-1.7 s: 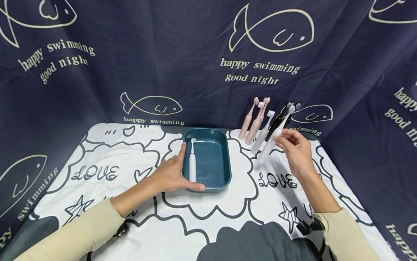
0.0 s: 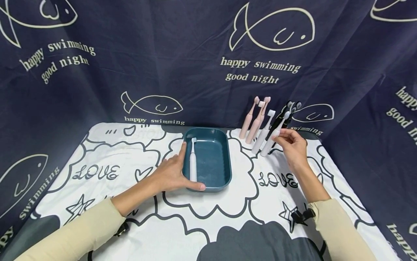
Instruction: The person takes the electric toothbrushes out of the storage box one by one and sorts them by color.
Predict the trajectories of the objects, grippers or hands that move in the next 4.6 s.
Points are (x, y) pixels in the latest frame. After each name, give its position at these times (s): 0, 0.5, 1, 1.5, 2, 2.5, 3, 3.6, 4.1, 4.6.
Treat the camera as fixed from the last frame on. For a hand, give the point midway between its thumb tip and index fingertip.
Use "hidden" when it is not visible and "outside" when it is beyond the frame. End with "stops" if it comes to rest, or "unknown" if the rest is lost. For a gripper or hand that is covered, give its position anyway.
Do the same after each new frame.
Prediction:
right hand: (280, 134) (278, 133) (278, 133) (278, 134) (279, 135) (279, 137) (279, 145) (271, 151) (259, 153) (252, 151)

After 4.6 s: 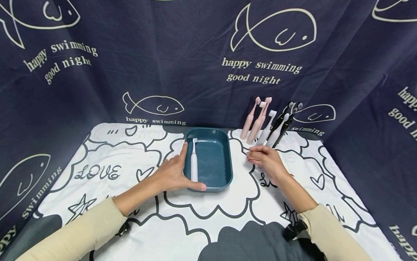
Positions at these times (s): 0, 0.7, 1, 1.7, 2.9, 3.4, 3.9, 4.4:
right hand: (253, 152) (244, 150) (241, 147) (235, 144) (220, 147) (214, 149) (208, 151) (203, 156)

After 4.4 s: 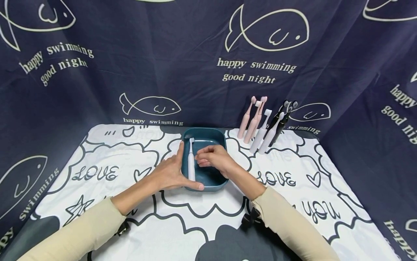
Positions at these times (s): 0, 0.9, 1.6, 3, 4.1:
white electric toothbrush: (191, 161) (191, 161) (191, 161) (193, 157) (196, 154)
right hand: (200, 156) (196, 165) (193, 166) (196, 159) (199, 157)

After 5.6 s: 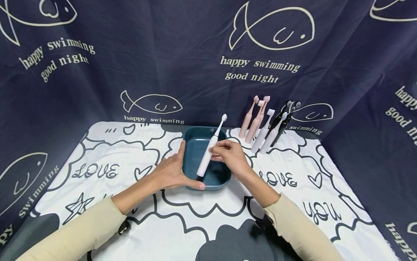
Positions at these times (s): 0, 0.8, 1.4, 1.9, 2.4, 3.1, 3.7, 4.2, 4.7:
white electric toothbrush: (210, 148) (219, 144) (227, 142) (232, 140) (239, 137) (251, 135) (265, 138) (271, 141) (273, 142)
right hand: (216, 147) (226, 145) (233, 145) (237, 142) (244, 139) (256, 137) (268, 142) (274, 144) (277, 144)

